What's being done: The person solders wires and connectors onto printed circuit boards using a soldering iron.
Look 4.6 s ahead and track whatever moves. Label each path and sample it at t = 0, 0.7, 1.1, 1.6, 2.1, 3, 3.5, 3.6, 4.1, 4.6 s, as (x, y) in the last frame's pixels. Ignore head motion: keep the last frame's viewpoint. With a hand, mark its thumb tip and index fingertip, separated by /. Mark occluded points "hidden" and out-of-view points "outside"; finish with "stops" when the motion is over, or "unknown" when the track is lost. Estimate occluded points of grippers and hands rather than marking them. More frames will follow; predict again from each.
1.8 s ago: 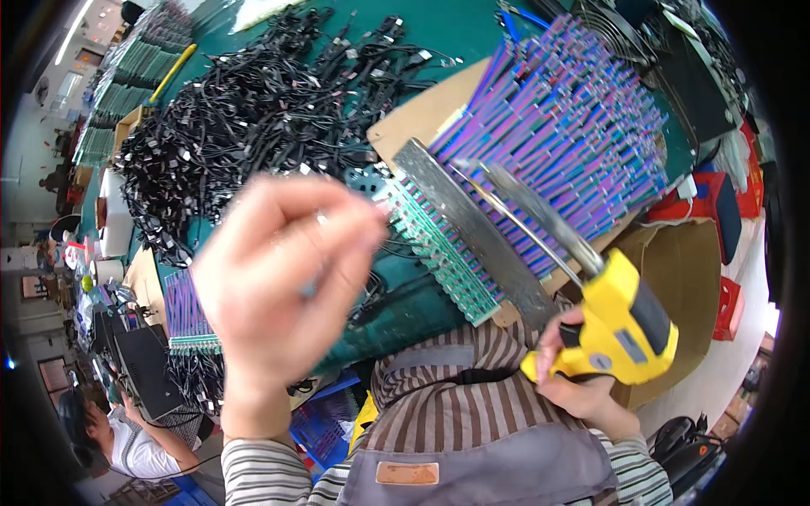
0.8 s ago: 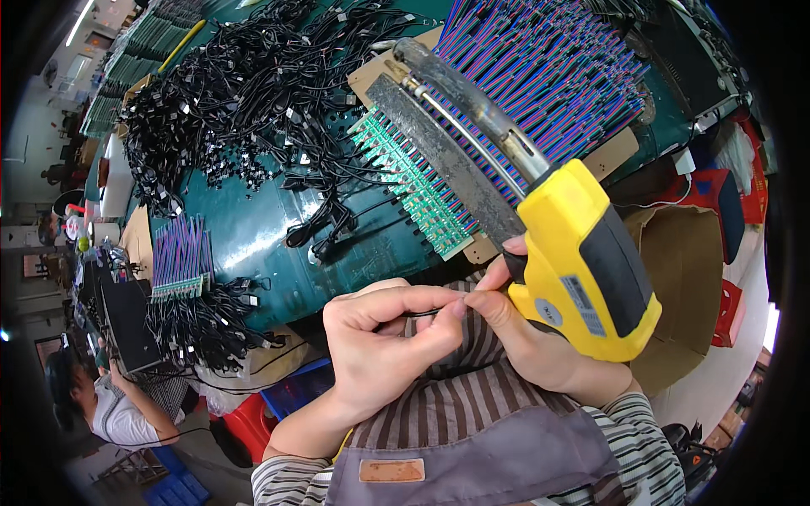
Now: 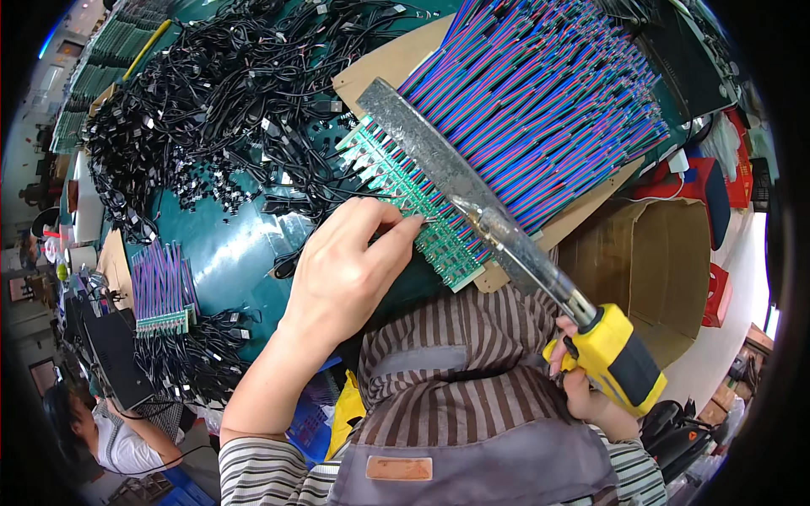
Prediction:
yellow soldering gun: (602, 339) (580, 341) (572, 338) (597, 347) (585, 346) (601, 341) (604, 328) (603, 325) (603, 329) (594, 349)
black USB cable: (377, 231) hidden hidden hidden hidden hidden hidden (332, 262) (332, 262) hidden
black USB cable: hidden hidden hidden hidden hidden hidden hidden hidden (284, 177) (324, 219)
left hand: (401, 243)/(412, 223) (407, 237)/(414, 227) (406, 236)/(411, 232) (407, 235)/(412, 231) (408, 257)/(420, 238) (409, 254)/(422, 238) (366, 206)/(390, 182) (324, 120)/(319, 94) (333, 154)/(339, 148) (413, 256)/(417, 244)
right hand: (545, 374)/(548, 356) (544, 374)/(552, 354) (544, 365)/(553, 350) (551, 377)/(553, 355) (547, 380)/(551, 355) (567, 373)/(566, 330) (569, 355)/(558, 357) (568, 354)/(557, 360) (564, 367)/(565, 325) (558, 386)/(561, 356)

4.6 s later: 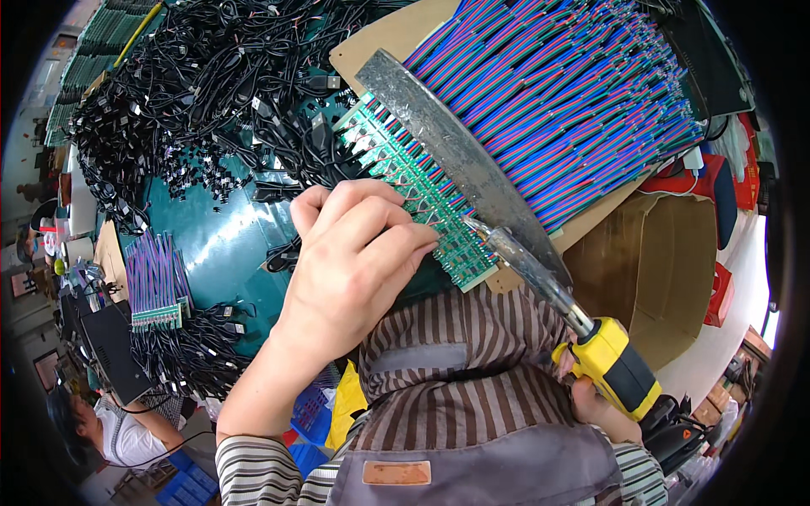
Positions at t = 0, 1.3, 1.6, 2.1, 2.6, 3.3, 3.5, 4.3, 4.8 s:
black USB cable: (319, 209) (324, 206) (327, 207) (316, 206) (310, 227) (311, 228) (322, 257) (329, 255) (339, 257)
left hand: (417, 249)/(422, 237) (408, 246)/(424, 238) (411, 249)/(427, 241) (414, 248)/(425, 240) (420, 240)/(420, 231) (416, 248)/(422, 241) (419, 256)/(428, 237) (409, 274)/(422, 243) (405, 272)/(430, 242)

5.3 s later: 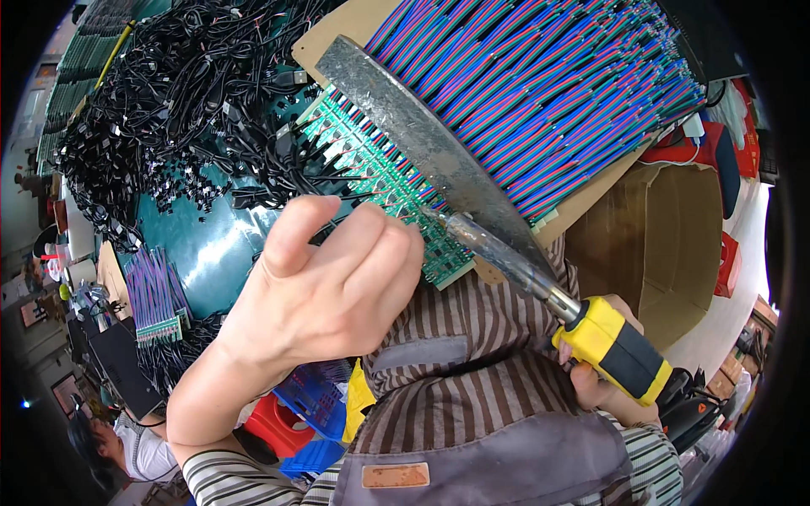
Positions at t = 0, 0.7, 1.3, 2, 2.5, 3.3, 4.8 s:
yellow soldering gun: (596, 331) (587, 343) (578, 340) (610, 335) (627, 291) (649, 240) (607, 327)
black USB cable: (321, 233) (300, 211) (298, 211) (297, 205) (300, 227) (307, 260) hidden
black USB cable: hidden hidden hidden hidden hidden (285, 34) (278, 220)
left hand: (380, 262)/(401, 237) (380, 262)/(404, 233) (377, 262)/(404, 231) (378, 256)/(398, 232) (373, 255)/(404, 229) (303, 29)/(299, 17) (397, 253)/(400, 245)
right hand: (555, 362)/(563, 334) (566, 359)/(559, 344) (566, 367)/(561, 346) (558, 370)/(559, 337) (528, 348)/(555, 304) (514, 275)/(582, 237) (566, 369)/(565, 334)

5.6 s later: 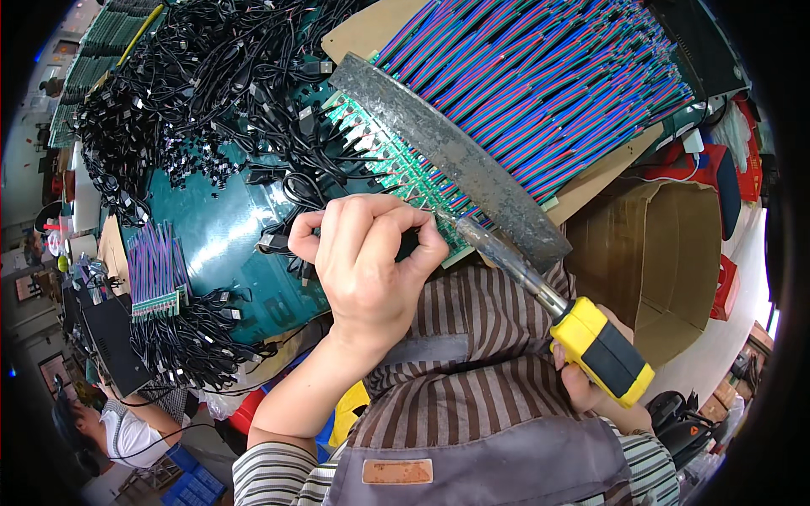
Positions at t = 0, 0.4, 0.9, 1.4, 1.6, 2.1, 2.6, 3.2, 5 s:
yellow soldering gun: (582, 333) (595, 335) (583, 330) (596, 331) (616, 338) (728, 274) (706, 265) (605, 338) (600, 340)
black USB cable: (296, 245) (296, 245) (297, 243) (295, 244) (296, 244) (285, 223) (286, 231) (289, 239) (292, 260)
left hand: (414, 223)/(414, 224) (413, 224)/(417, 225) (414, 223)/(416, 222) (414, 223)/(416, 222) (414, 224)/(416, 222) (401, 230)/(411, 218) (392, 236)/(395, 227) (420, 228)/(414, 218) (421, 227)/(422, 225)
right hand: (549, 369)/(554, 340) (554, 370)/(558, 343) (552, 367)/(556, 338) (556, 371)/(556, 341) (576, 371)/(570, 347) (705, 264)/(696, 220) (678, 284)/(681, 241) (568, 376)/(564, 347) (561, 379)/(562, 354)

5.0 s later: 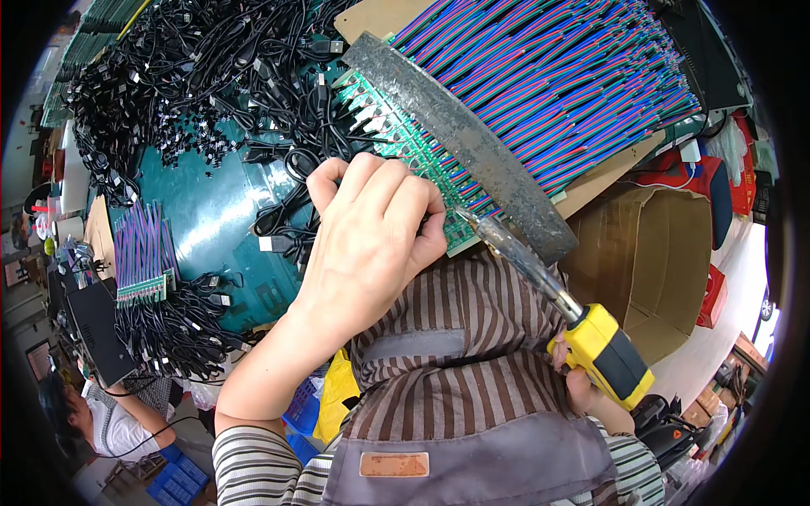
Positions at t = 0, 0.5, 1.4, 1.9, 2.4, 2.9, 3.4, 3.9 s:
yellow soldering gun: (594, 336) (619, 331) (641, 270) (649, 250) (640, 232) (631, 238) (645, 264) (654, 276)
black USB cable: (291, 243) (293, 240) (309, 233) stops
bunch of black USB cables: hidden hidden (84, 97) (84, 97) (97, 82) (117, 41) (299, 35) (337, 11)
left hand: (425, 215)/(428, 212) (426, 213)/(429, 210) (445, 213)/(437, 207) (102, 62)/(70, 112) (116, 68)/(92, 81) (111, 47)/(88, 52) (251, 72)/(248, 32) (306, 39)/(309, 1)
right hand: (554, 374)/(555, 349) (591, 368)/(580, 315) (626, 302)/(614, 270) (618, 288)/(611, 249) (598, 275)/(621, 266) (586, 266)/(610, 262) (628, 295)/(616, 261) (638, 317)/(620, 270)

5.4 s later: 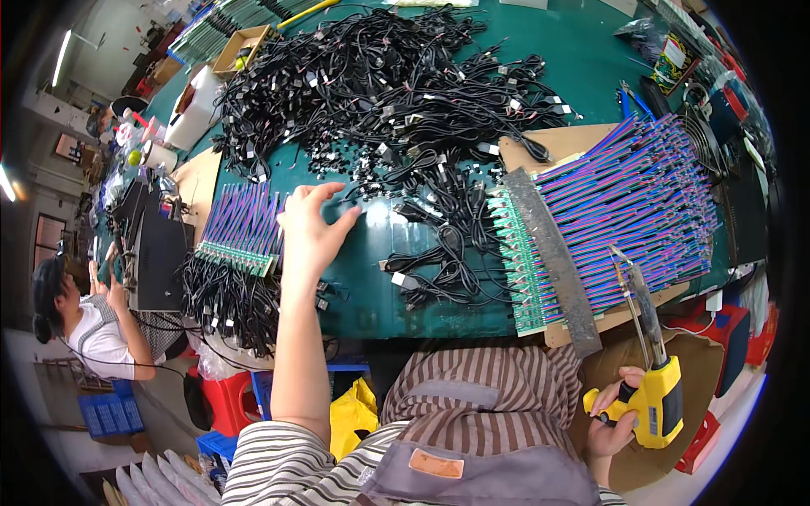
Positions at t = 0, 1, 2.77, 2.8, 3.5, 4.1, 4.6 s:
yellow soldering gun: (657, 385) (619, 380) (591, 436) (591, 436) (590, 435) (597, 442) (587, 439)
black USB cable: hidden (462, 315) (411, 288) stops
left hand: (351, 210)/(339, 187) (502, 313)/(516, 297) (491, 319)/(520, 308) (492, 319)/(519, 307) (487, 323)/(516, 305) (489, 324)/(516, 303) (488, 333)/(517, 313)
right hand: (631, 419)/(627, 377) (547, 414)/(573, 379) (546, 455)/(556, 437) (545, 455)/(555, 437) (551, 448)/(561, 431) (552, 457)/(565, 434) (550, 451)/(558, 437)

